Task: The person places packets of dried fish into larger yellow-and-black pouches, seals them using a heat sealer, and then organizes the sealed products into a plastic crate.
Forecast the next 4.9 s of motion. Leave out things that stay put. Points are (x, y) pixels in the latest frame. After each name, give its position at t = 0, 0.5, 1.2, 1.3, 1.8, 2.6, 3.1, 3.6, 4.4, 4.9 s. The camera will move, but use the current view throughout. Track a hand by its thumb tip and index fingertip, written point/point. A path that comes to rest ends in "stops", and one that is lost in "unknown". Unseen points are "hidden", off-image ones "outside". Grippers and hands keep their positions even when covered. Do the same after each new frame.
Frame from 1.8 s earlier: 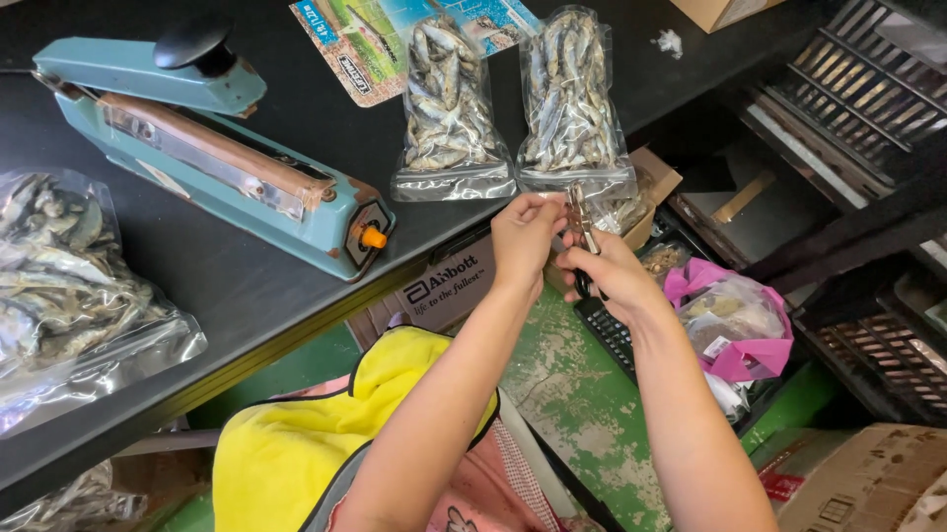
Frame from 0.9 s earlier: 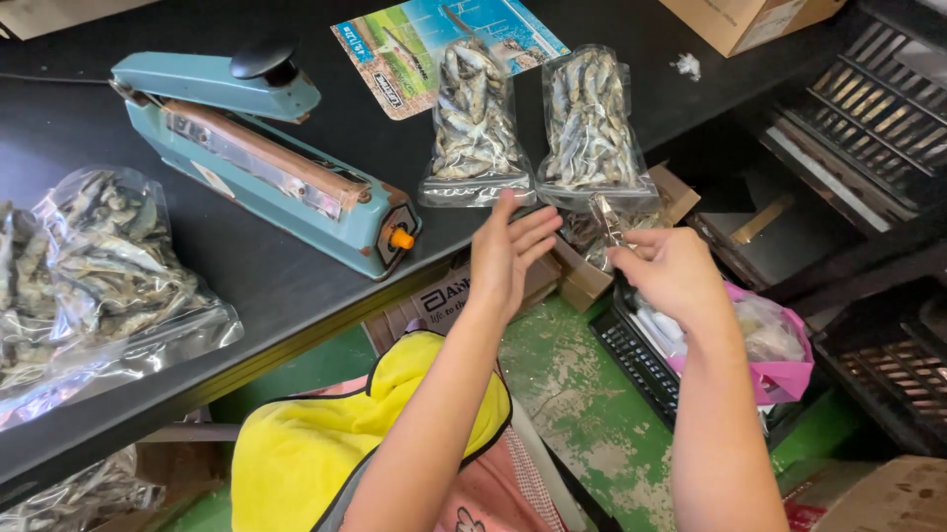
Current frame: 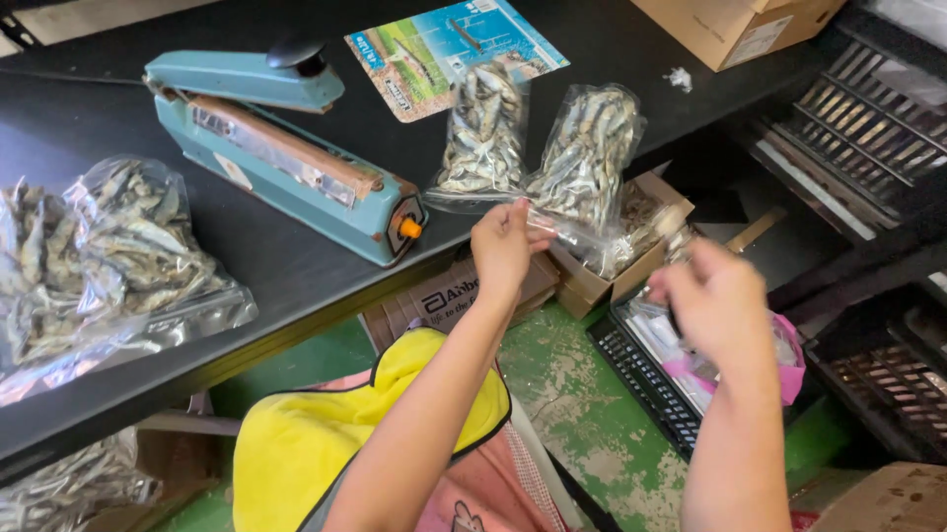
metal hole punch pliers: (676, 251) (514, 155) hidden hidden hidden hidden hidden hidden hidden hidden
clear packet of dried fish: (586, 160) (437, 330) outside outside outside hidden hidden hidden hidden hidden
clear packet of dried fish: (482, 136) (410, 423) outside outside outside hidden hidden hidden hidden hidden
pair of clear dried fish packets: (101, 269) (101, 269) (83, 244) (61, 252) outside outside outside outside hidden hidden
left hand: (517, 204)/(531, 212) (406, 344)/(419, 350) outside outside outside outside outside outside outside outside
right hand: (663, 276)/(648, 272) (522, 177)/(526, 154) (112, 317)/(105, 318) (87, 316)/(87, 317) outside outside outside outside outside outside

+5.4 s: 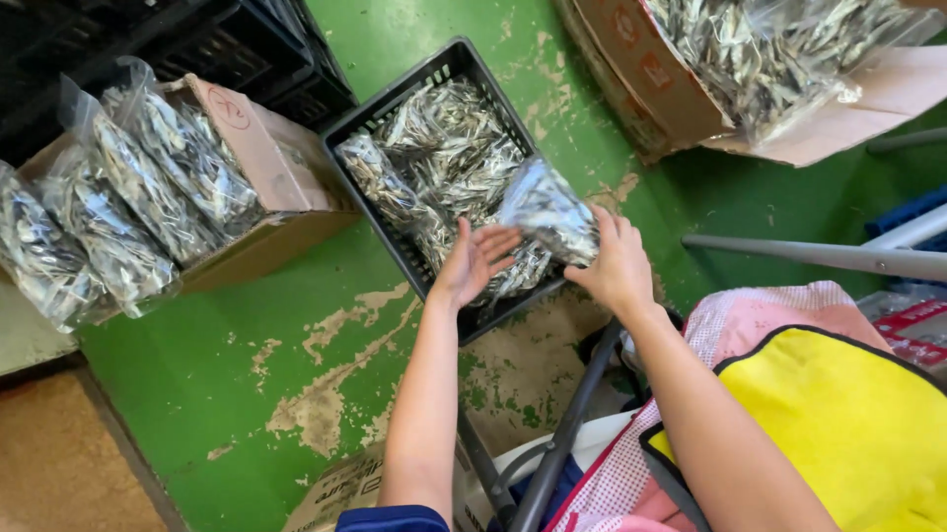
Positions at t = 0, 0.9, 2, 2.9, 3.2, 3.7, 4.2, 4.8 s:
clear packet of dried fish: (550, 211) (801, 237) outside stops
clear packet of dried fish: (511, 266) (792, 341) hidden hidden hidden hidden hidden hidden
clear packet of dried fish: (379, 180) (379, 180) (379, 180) (379, 180) (379, 180) (379, 180) (387, 189) outside
clear packet of dried fish: hidden hidden hidden hidden hidden hidden (449, 273) outside
left hand: (474, 224)/(500, 230) (886, 219)/(836, 209) unknown
right hand: (569, 274)/(593, 207) (880, 284)/(823, 214) outside (697, 223)/(698, 177) (623, 225)/(626, 194) (599, 224)/(603, 191) (585, 261)/(597, 217) outside

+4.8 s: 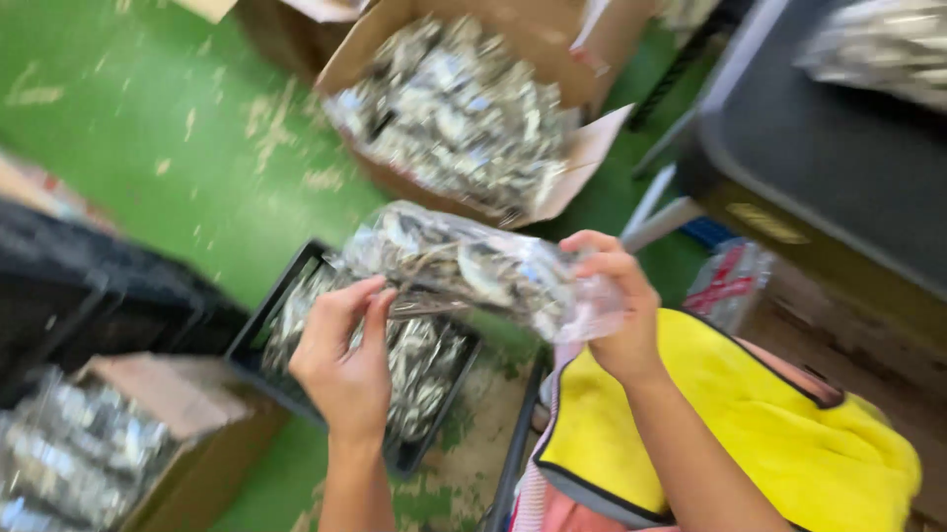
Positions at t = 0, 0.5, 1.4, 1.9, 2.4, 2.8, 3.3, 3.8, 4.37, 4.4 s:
clear packet of dried fish: (481, 273) (814, 207) outside stops
clear packet of dried fish: (429, 296) outside outside hidden hidden hidden hidden hidden hidden hidden
clear packet of dried fish: hidden hidden hidden hidden (353, 372) (341, 362) (347, 350) (355, 335) (436, 332) (457, 329)
clear packet of dried fish: hidden hidden hidden hidden hidden hidden hidden (399, 351) (548, 302) (560, 308)
left hand: (386, 289)/(381, 287) outside (851, 241)/(906, 200) (428, 340)/(426, 339) (368, 380)/(365, 395) (349, 364)/(338, 388) (326, 350)/(340, 372) (347, 335)/(350, 340) (539, 377)/(491, 381) (553, 383)/(497, 383)
right hand: (556, 303)/(578, 276) outside outside (460, 311)/(451, 296) (438, 344)/(432, 325) (429, 338)/(422, 321) (435, 339)/(426, 321) (444, 328)/(435, 308) (571, 327)/(564, 253) (582, 333)/(578, 258)

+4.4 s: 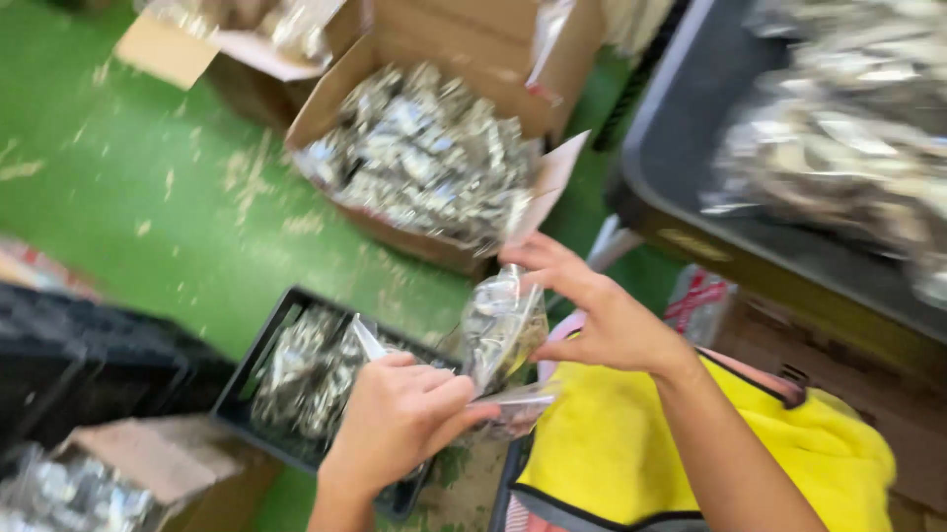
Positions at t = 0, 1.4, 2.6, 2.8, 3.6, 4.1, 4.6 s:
clear packet of dried fish: (400, 362) outside outside stops
clear packet of dried fish: (500, 332) outside (852, 420) (824, 461) (769, 441) (874, 458) (933, 493)
yellow and grey cloth: (695, 451) (695, 451) (695, 451) (695, 451) (695, 451) (700, 445) (687, 425)
left hand: (496, 406)/(443, 412) outside (946, 292)/(945, 297) (879, 396)/(862, 418) (792, 365)/(777, 374) (871, 421)/(892, 432) (934, 444)/outside
right hand: (526, 354)/(514, 283) outside (916, 424)/(905, 380) (847, 451)/(838, 401) (825, 430)/(851, 433) outside outside

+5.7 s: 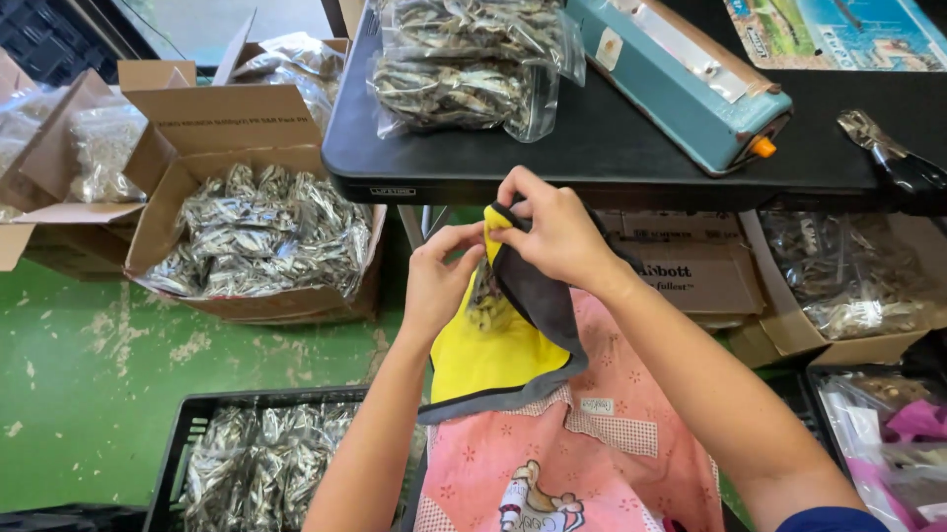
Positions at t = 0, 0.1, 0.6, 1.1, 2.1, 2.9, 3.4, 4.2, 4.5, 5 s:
clear packet of dried fish: (487, 293) (486, 293) (495, 276) (491, 283) (494, 301) (525, 297) (479, 334) (480, 364) (482, 353) (480, 345)
yellow and grey cloth: (515, 325) (513, 327) (520, 335) (520, 343) (518, 342) (551, 349) stops
left hand: (484, 250)/(486, 223) (488, 252)/(487, 225) (477, 238)/(475, 229) (482, 216)/(483, 211) (485, 249)/(489, 257) (489, 250)/(491, 259) (473, 258)/(469, 264) (487, 409)/(506, 345) (488, 404)/(508, 338) (491, 399)/(510, 338)
right hand: (494, 241)/(507, 211) (491, 243)/(513, 207) (530, 250)/(523, 212) (523, 291)/(505, 257) (511, 265)/(496, 220) (595, 299)/(589, 238) (531, 315)/(526, 302) (527, 360)/(517, 351) (520, 348)/(519, 347) (502, 331)/(510, 334)

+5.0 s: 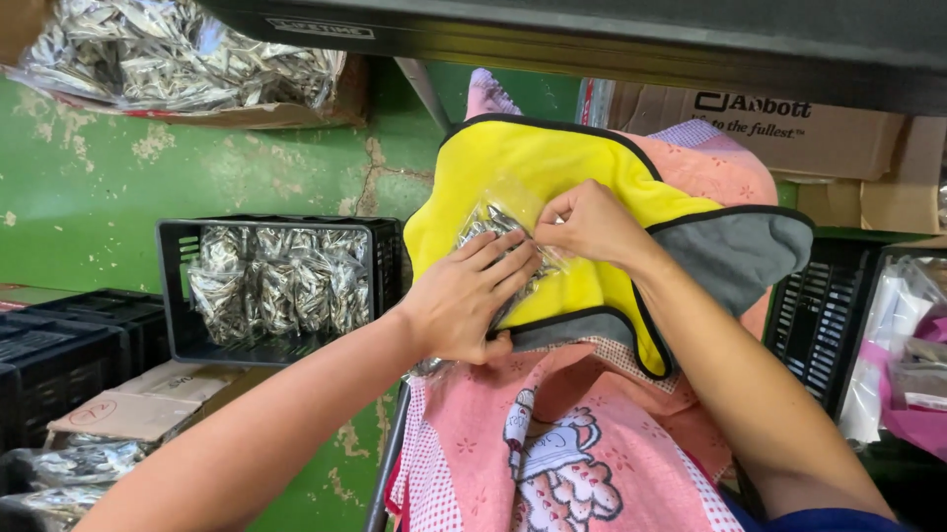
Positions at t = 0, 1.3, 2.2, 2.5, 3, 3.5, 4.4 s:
clear packet of dried fish: (496, 259) (498, 268) outside outside outside outside outside
left hand: (502, 338)/(539, 259) (515, 327)/(531, 254) outside outside outside outside outside
right hand: (529, 238)/(540, 242) (511, 221)/(513, 214) unknown

